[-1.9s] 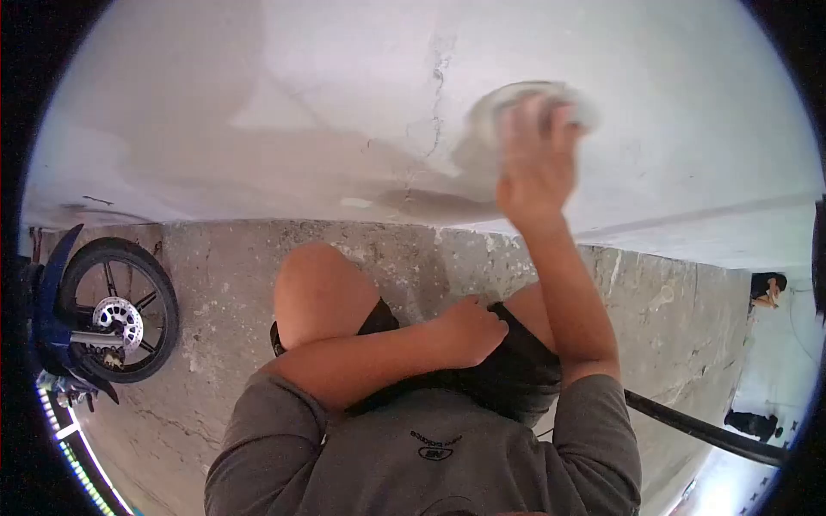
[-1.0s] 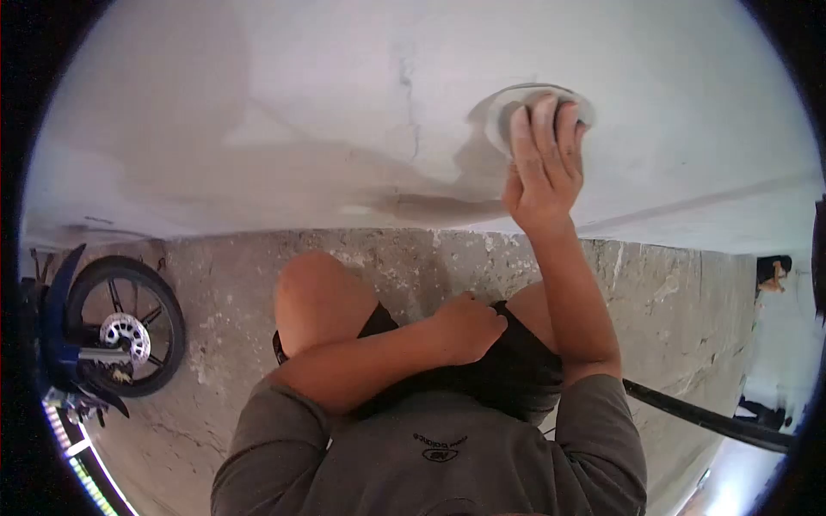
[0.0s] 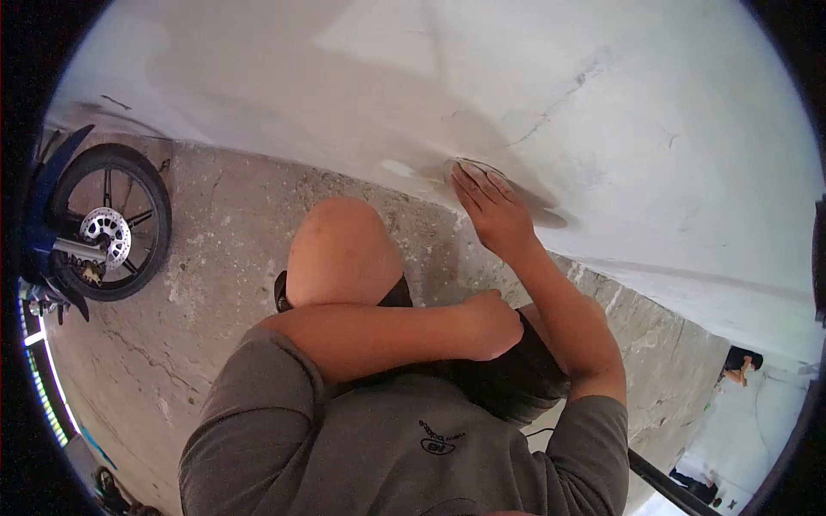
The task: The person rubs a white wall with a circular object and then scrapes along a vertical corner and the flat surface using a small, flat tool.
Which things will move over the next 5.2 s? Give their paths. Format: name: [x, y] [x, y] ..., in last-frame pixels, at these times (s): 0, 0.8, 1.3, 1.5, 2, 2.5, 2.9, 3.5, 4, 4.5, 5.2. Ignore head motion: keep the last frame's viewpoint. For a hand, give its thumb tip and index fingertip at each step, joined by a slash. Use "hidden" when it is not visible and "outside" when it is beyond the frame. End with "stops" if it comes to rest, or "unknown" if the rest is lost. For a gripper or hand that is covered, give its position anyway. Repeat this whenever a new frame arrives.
round sanding pad: [479, 178] [601, 226] [514, 159] [584, 192] [706, 221] [709, 269] [711, 271] [710, 276] [665, 274] [701, 279] [687, 275]
right hand: [475, 204]/[456, 179] [595, 251]/[585, 222] [516, 190]/[497, 162] [579, 218]/[568, 190] [674, 228]/[692, 203] [713, 266]/[716, 260] [715, 269]/[719, 265] [716, 276]/[717, 270] [686, 277]/[682, 269] [704, 281]/[704, 272] [698, 280]/[697, 269]

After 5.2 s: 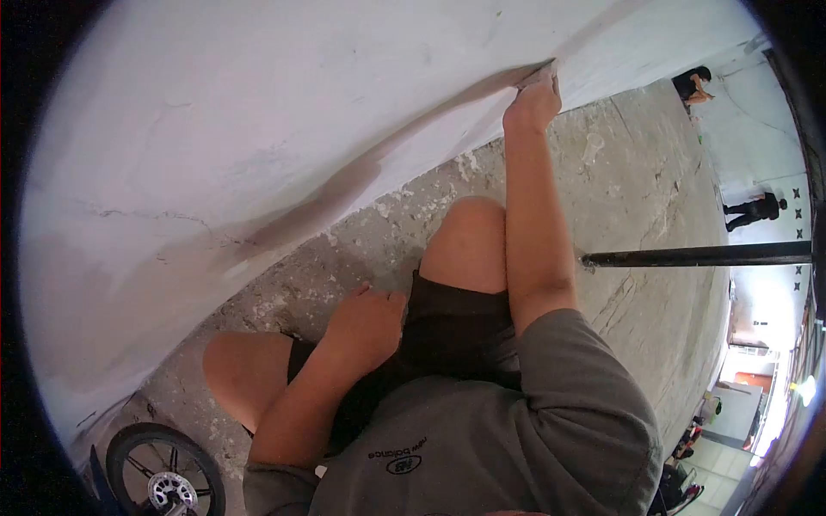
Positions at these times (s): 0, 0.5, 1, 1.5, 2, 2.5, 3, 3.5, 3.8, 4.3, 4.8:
round sanding pad: [538, 75] [502, 104] [499, 107] [508, 98] [512, 97] [507, 88] [507, 89] [502, 84] [504, 84] [480, 91] [475, 91]
right hand: [551, 68]/[543, 59] [508, 98]/[505, 91] [502, 99]/[498, 92] [515, 91]/[512, 84] [519, 88]/[518, 81] [524, 77]/[516, 72] [511, 83]/[508, 81] [501, 73]/[501, 67] [508, 74]/[501, 67] [493, 78]/[490, 72] [498, 78]/[491, 70]

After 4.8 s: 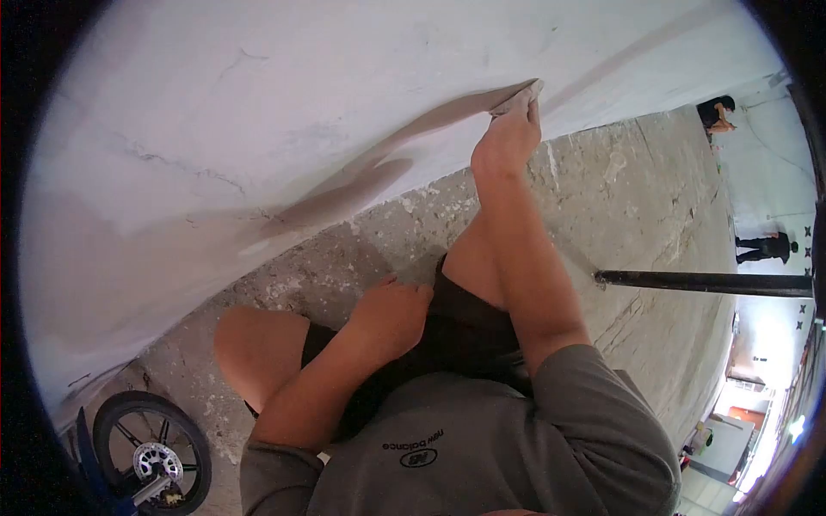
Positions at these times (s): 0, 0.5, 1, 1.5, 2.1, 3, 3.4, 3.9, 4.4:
round sanding pad: [518, 98] [551, 90] [535, 88] [502, 89] [472, 114] [582, 77] [601, 68] [545, 73] [453, 108]
left hand: [418, 309]/[417, 299] [415, 311]/[417, 304] [418, 314]/[417, 300] [413, 323]/[417, 313] [398, 342]/[400, 328] [416, 283]/[409, 279] [418, 278]/[413, 272] [409, 309]/[405, 302] [386, 357]/[386, 346]
right hand: [542, 88]/[533, 80] [559, 83]/[548, 79] [540, 81]/[547, 74] [496, 88]/[510, 74] [482, 101]/[484, 91] [590, 76]/[590, 69] [591, 73]/[603, 58] [532, 77]/[544, 54] [443, 107]/[465, 87]

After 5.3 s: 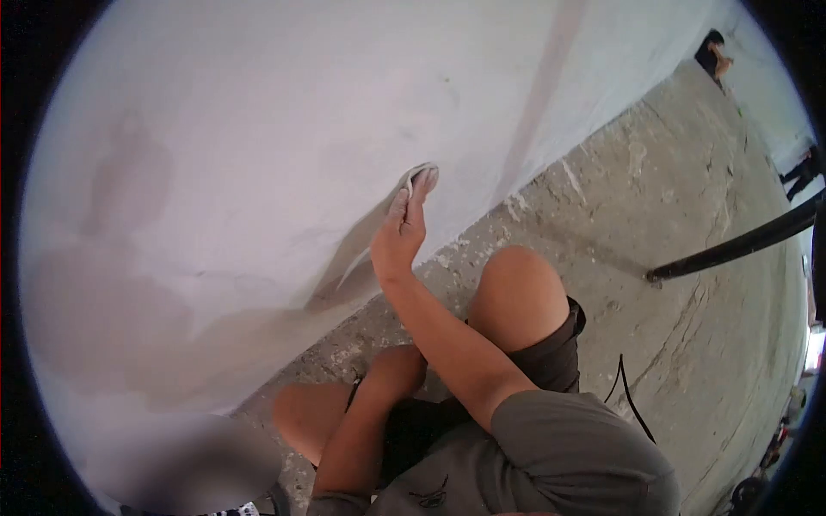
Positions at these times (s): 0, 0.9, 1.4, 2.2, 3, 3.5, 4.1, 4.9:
round sanding pad: [417, 186] [471, 203] [447, 164] [460, 118] [545, 113] [546, 112] [558, 66] [471, 139]
left hand: [417, 365]/[416, 361] [427, 341]/[423, 341] [419, 364]/[414, 361] [403, 384]/[399, 379] [420, 325]/[417, 322] [436, 316]/[431, 315] [431, 338]/[428, 336] [414, 364]/[413, 360]
right hand: [405, 192]/[429, 171] [474, 197]/[473, 197] [435, 177]/[449, 157] [445, 125]/[469, 97] [545, 103]/[544, 100] [546, 108]/[549, 104] [553, 60]/[559, 51] [466, 134]/[477, 123]

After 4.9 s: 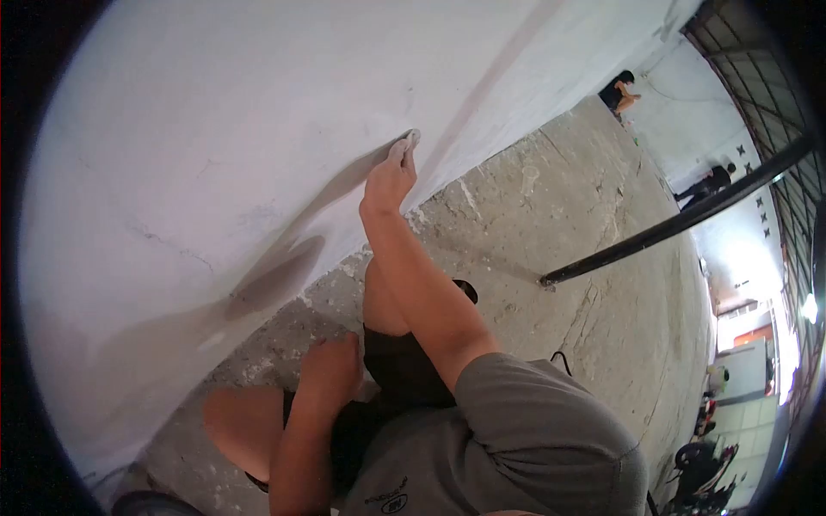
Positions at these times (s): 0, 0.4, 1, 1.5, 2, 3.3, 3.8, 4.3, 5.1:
round sanding pad: [404, 146] [431, 142] [457, 115] [397, 115] [272, 196] [447, 135] [425, 111] [348, 151] [423, 122]
left hand: [350, 355]/[347, 351] [342, 335]/[340, 332] [358, 306]/[352, 306] [357, 328]/[351, 323] [359, 360]/[358, 344] [358, 341]/[356, 334] [359, 335]/[356, 332] [351, 374]/[351, 364] [320, 345]/[315, 343]
right hand: [403, 140]/[409, 134] [442, 131]/[435, 128] [451, 121]/[458, 107] [379, 144]/[387, 112] [277, 222]/[245, 213] [451, 130]/[446, 126] [410, 126]/[425, 102] [331, 177]/[347, 141] [423, 118]/[428, 109]

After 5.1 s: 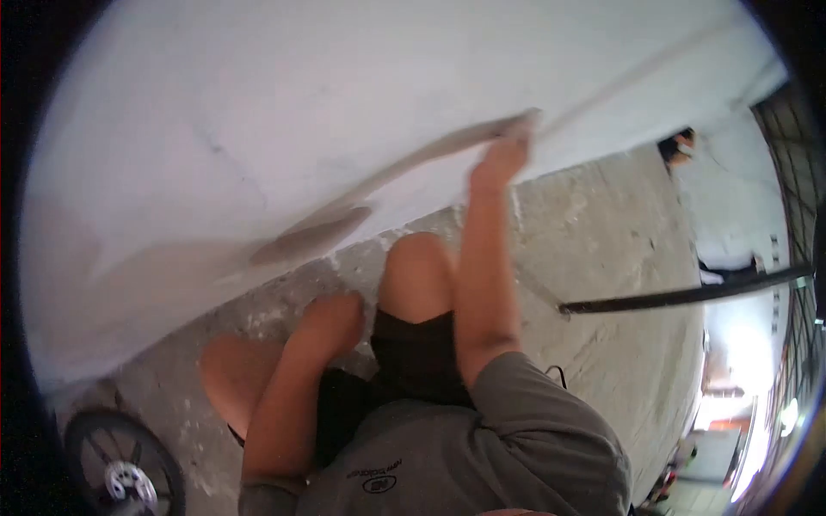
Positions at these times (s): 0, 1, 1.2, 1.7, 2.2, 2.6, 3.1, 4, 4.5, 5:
round sanding pad: [519, 125] [505, 175] [527, 163] [525, 161] [539, 156] [514, 140] [338, 175] [222, 13] [578, 5] [552, 133]
left hand: [352, 314]/[346, 311] [373, 291]/[366, 295] [378, 285]/[371, 290] [372, 288]/[368, 288] [381, 282]/[372, 284] [371, 306]/[366, 302] [374, 345]/[374, 336] [368, 334]/[367, 327] [373, 337]/[366, 333] [392, 308]/[385, 306]
right hand: [523, 122]/[525, 114] [516, 173]/[505, 170] [531, 162]/[523, 160] [535, 159]/[531, 157] [552, 150]/[539, 146] [512, 141]/[515, 132] [336, 199]/[313, 181] [268, 49]/[188, 33] [549, 20]/outside [549, 133]/[556, 125]

